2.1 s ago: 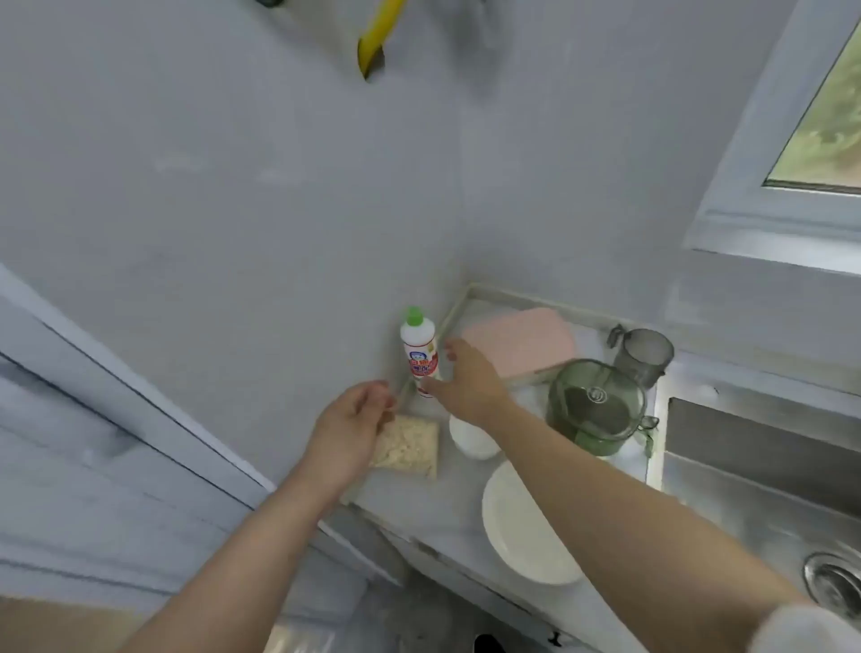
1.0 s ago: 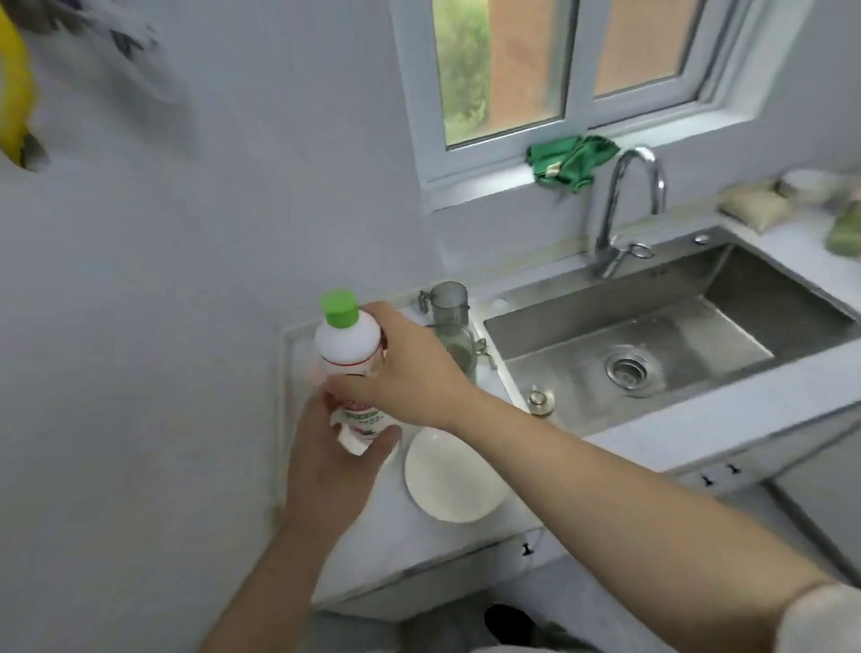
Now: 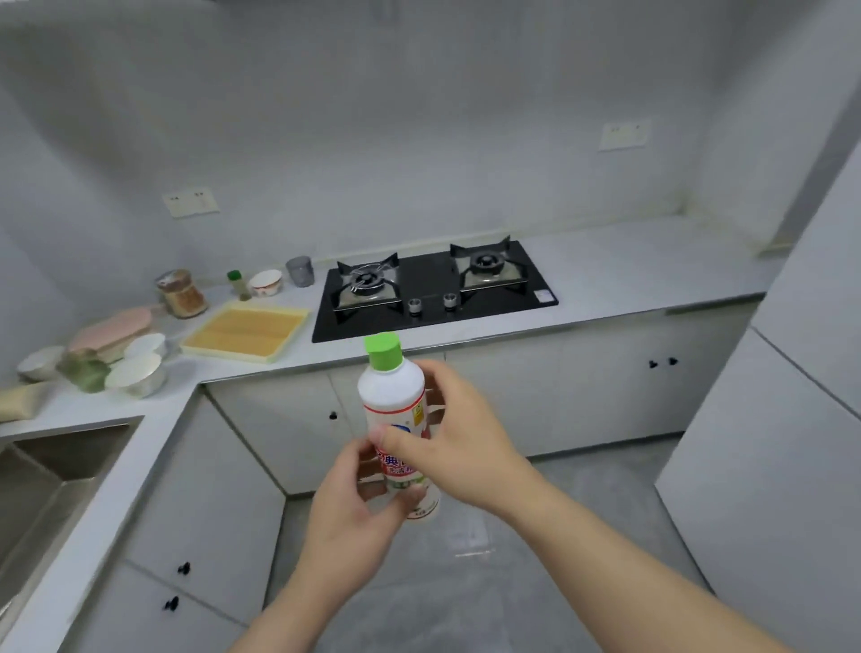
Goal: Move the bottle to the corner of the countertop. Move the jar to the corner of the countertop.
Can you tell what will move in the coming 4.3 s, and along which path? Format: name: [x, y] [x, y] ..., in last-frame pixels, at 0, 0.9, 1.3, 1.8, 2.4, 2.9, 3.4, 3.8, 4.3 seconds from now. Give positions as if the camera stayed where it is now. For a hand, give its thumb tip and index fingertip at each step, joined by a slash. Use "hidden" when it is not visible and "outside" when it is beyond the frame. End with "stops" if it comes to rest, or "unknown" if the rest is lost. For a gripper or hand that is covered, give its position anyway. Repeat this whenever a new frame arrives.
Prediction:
white bottle with green cap: [400, 431] [677, 233] [707, 187] [725, 171] [738, 191] [762, 209] stops
left hand: [419, 494]/[393, 446] [671, 261]/[671, 233] [701, 209]/[704, 185] [720, 185]/[722, 166] [729, 198]/[735, 189] [757, 209]/[763, 204] [754, 213]/[759, 204] [739, 185]/[734, 187] [666, 157]/[672, 157]
right hand: [371, 434]/[390, 372] [665, 222]/[687, 206] [701, 173]/[721, 157] [721, 160]/[736, 148] [737, 187]/[751, 183] [768, 215]/[775, 209] [767, 218]/[774, 218] [777, 190]/[786, 193] [726, 149]/[728, 149]

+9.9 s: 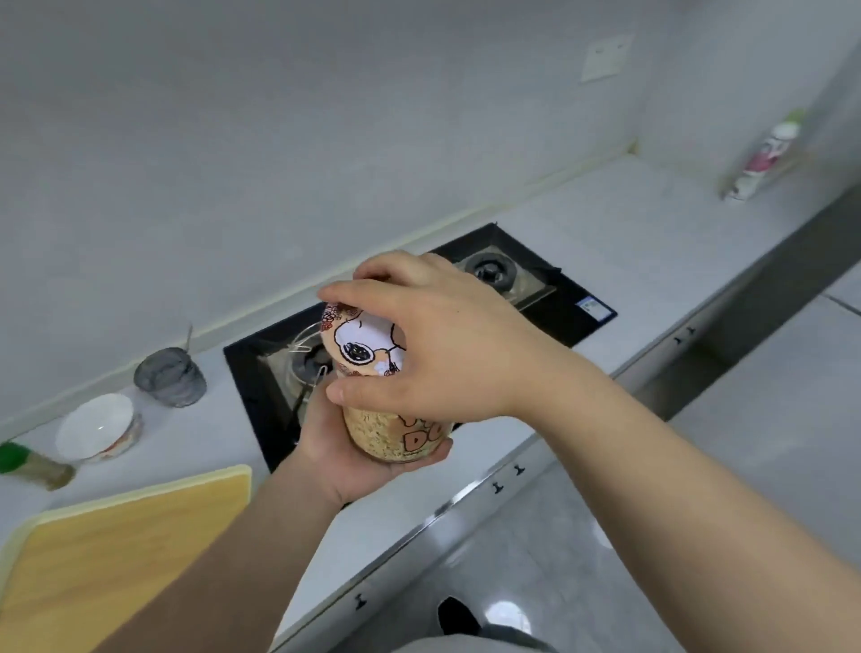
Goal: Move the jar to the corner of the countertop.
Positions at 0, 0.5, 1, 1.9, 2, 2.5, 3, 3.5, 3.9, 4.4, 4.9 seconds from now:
oat jar with Snoopy lid: [385, 381] [658, 323] outside [791, 169] [793, 158] [741, 164] [718, 169] [714, 173] [709, 175] [718, 157] [728, 145]
left hand: [364, 357]/[422, 356] [634, 313]/[683, 322] [837, 243]/outside [768, 142]/[770, 158] [784, 119]/[781, 139] [752, 171]/[741, 140] [723, 175]/[718, 149] [725, 176]/[714, 153] [725, 177]/[699, 154] [740, 157]/[712, 147] [732, 145]/[702, 130]
right hand: [329, 389]/[323, 288] [640, 314]/[706, 209] outside [784, 159]/[827, 135] [776, 157]/[823, 130] [728, 166]/[754, 145] [710, 169]/[726, 156] [703, 178]/[721, 166] [696, 187]/[723, 189] [701, 179]/[697, 183] [704, 185]/[696, 192]

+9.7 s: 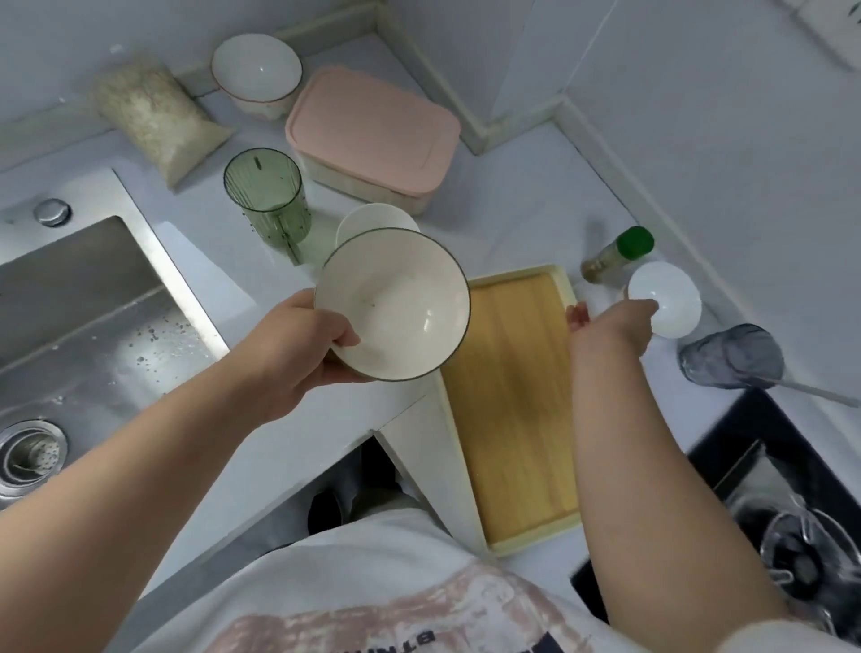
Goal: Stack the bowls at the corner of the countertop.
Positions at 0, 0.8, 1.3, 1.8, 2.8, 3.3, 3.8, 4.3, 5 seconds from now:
cream bowl with dark rim: [393, 304] [439, 316] [521, 559] outside outside outside outside outside outside
white bowl with red-orange pattern: [663, 299] [663, 324] outside outside outside outside outside outside outside
left hand: [348, 340]/[363, 304] [385, 349]/[399, 315] [455, 589]/[477, 548] outside outside outside outside outside outside
right hand: [637, 298]/[619, 311] [621, 359]/[611, 343] outside outside outside outside outside outside outside

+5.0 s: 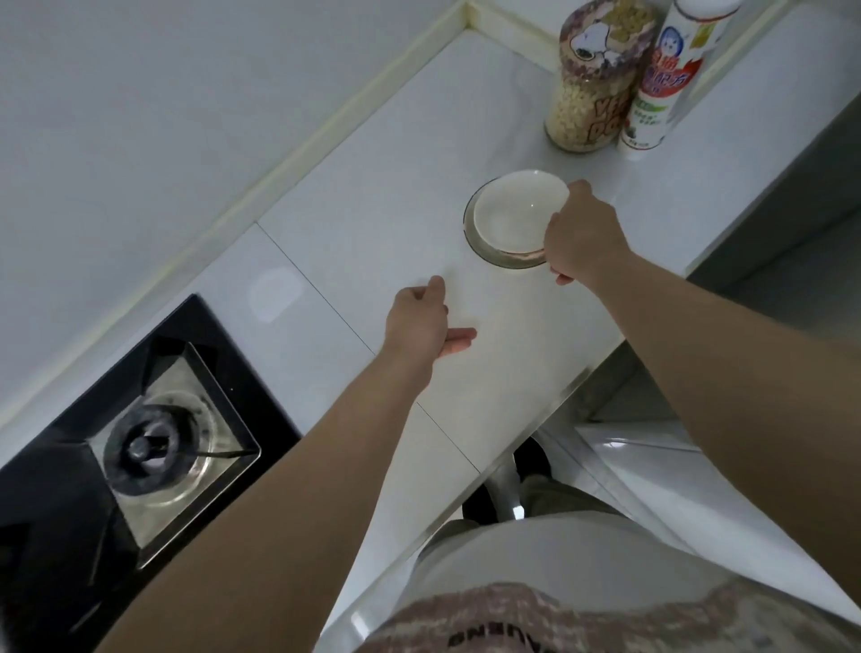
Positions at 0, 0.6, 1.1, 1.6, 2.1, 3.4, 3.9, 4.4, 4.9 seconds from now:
white bowl with red-orange pattern: [521, 213] [517, 224] [493, 320] hidden hidden hidden hidden hidden hidden
left hand: [435, 278]/[438, 294] [408, 304]/[417, 317] [274, 511]/[293, 498] outside unknown
right hand: [563, 226]/[570, 191] [548, 223]/[580, 185] [303, 446]/[349, 458] outside unknown

